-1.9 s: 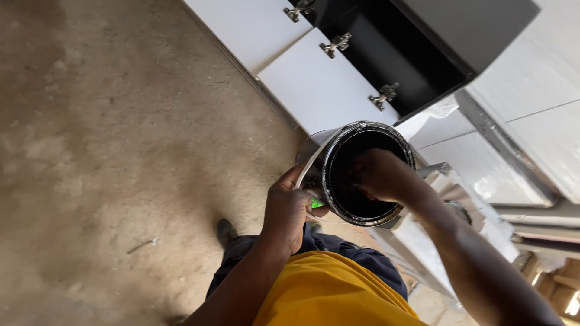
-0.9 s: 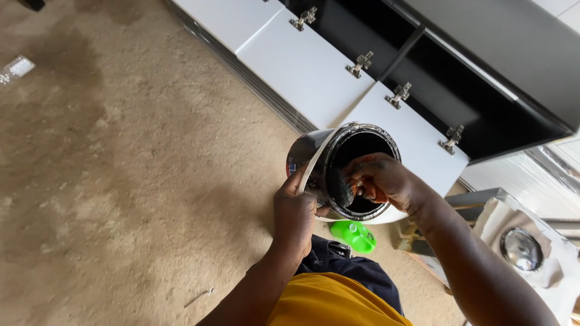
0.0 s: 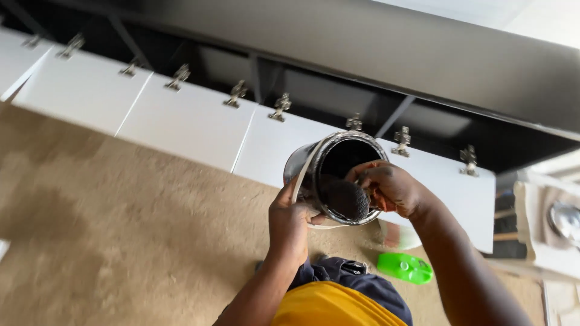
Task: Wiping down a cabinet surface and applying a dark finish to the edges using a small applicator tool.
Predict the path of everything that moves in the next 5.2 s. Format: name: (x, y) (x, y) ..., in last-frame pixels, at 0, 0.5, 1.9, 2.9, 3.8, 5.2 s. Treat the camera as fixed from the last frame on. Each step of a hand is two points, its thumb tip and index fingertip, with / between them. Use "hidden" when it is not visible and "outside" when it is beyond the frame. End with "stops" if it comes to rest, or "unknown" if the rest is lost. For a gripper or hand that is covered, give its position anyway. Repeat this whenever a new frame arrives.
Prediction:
open can of black finish: (341, 177) (421, 164) (412, 142) (196, 98) (13, 33) outside
orange cloth applicator pad with black tip: (354, 198) (513, 150) (460, 91) (249, 37) outside outside
left hand: (314, 214)/(305, 169) (372, 182)/(382, 149) (376, 171)/(371, 141) (167, 137)/(170, 109) outside outside
right hand: (357, 187)/(346, 188) (521, 155)/(517, 150) (465, 85)/(461, 89) (247, 29)/(253, 35) outside outside

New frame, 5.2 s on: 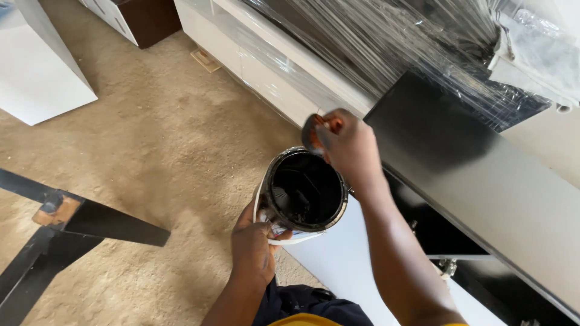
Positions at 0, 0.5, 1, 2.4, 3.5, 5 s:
open can of black finish: (304, 193) (295, 237) outside outside outside outside
orange cloth applicator pad with black tip: (318, 132) (293, 224) (324, 323) outside outside outside
left hand: (272, 237)/(266, 192) (250, 275)/(252, 220) outside/(294, 283) outside outside outside
right hand: (322, 127)/(325, 129) (295, 223)/(298, 229) (337, 316)/(332, 313) outside outside outside

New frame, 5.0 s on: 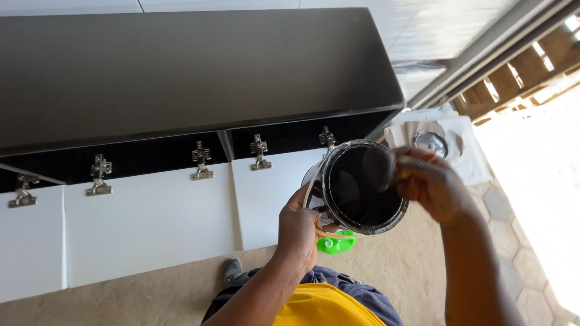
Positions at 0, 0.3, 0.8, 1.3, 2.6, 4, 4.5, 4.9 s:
open can of black finish: (359, 187) (379, 167) (372, 161) (297, 177) outside outside outside outside
orange cloth applicator pad with black tip: (388, 169) (423, 75) (385, 77) (295, 84) outside outside outside hidden
left hand: (317, 224)/(318, 178) (343, 207)/(336, 164) (339, 206)/(327, 164) (273, 235)/(256, 189) outside outside outside outside
right hand: (394, 165)/(384, 162) (424, 73)/(426, 67) (382, 73)/(384, 74) (292, 78)/(293, 82) outside outside outside unknown

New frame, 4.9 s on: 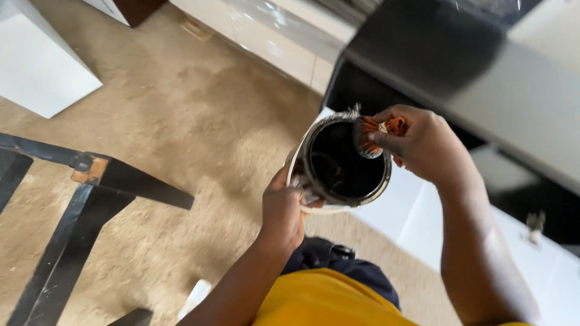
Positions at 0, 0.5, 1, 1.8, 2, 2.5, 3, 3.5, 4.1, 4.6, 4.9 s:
open can of black finish: (341, 161) (416, 276) outside outside outside outside outside outside outside outside outside
orange cloth applicator pad with black tip: (374, 135) (392, 251) outside outside outside outside outside outside outside outside outside
left hand: (305, 204)/(297, 157) (352, 298)/(365, 238) outside outside outside outside outside outside outside outside outside
right hand: (371, 136)/(371, 120) (400, 262)/(398, 257) outside outside outside outside outside outside outside outside outside

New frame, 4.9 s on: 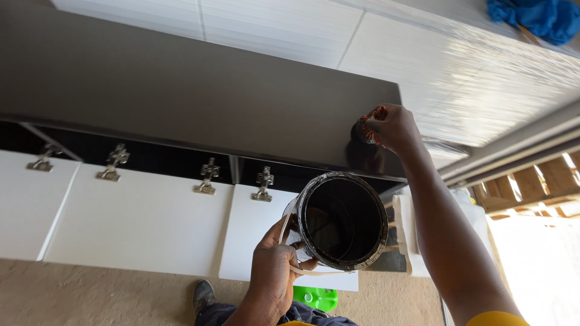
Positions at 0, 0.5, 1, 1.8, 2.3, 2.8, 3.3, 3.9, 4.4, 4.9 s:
open can of black finish: (339, 222) (254, 212) (95, 199) outside outside outside outside outside outside outside
orange cloth applicator pad with black tip: (367, 129) (271, 109) (158, 85) outside outside outside outside outside outside outside
left hand: (293, 263)/(294, 214) (210, 268)/(207, 217) (38, 271)/(53, 213) outside outside outside outside outside outside outside
right hand: (369, 124)/(372, 128) (271, 105)/(276, 110) (157, 80)/(163, 82) outside outside outside outside outside outside outside

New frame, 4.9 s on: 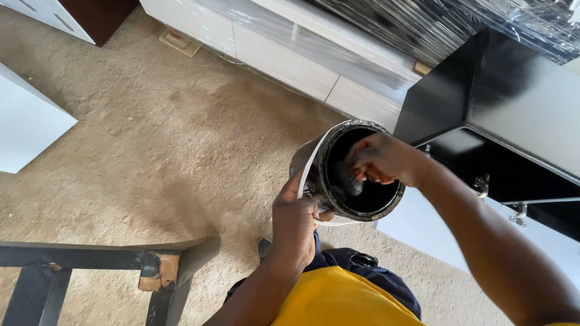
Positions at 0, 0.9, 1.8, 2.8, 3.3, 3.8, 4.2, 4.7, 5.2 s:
open can of black finish: (352, 171) (339, 154) (336, 43) (320, 31) (344, 77) (353, 106) (350, 127) (380, 122) (382, 111)
orange cloth applicator pad with black tip: (350, 177) (353, 163) (354, 61) (312, 57) (341, 105) (365, 135) (359, 147) (461, 69) (478, 25)
left hand: (321, 209)/(316, 165) (314, 192)/(305, 144) (311, 69)/(311, 38) (281, 19)/(307, 19) (311, 88)/(330, 71) (330, 137)/(328, 105) (328, 166)/(321, 126) (361, 161)/(347, 124) (378, 150)/(350, 124)
right hand: (355, 167)/(353, 176) (361, 160)/(361, 162) (356, 51)/(353, 58) (318, 55)/(312, 54) (351, 98)/(342, 101) (371, 127)/(364, 128) (372, 144)/(357, 144) (464, 64)/(451, 62) (466, 27)/(464, 28)

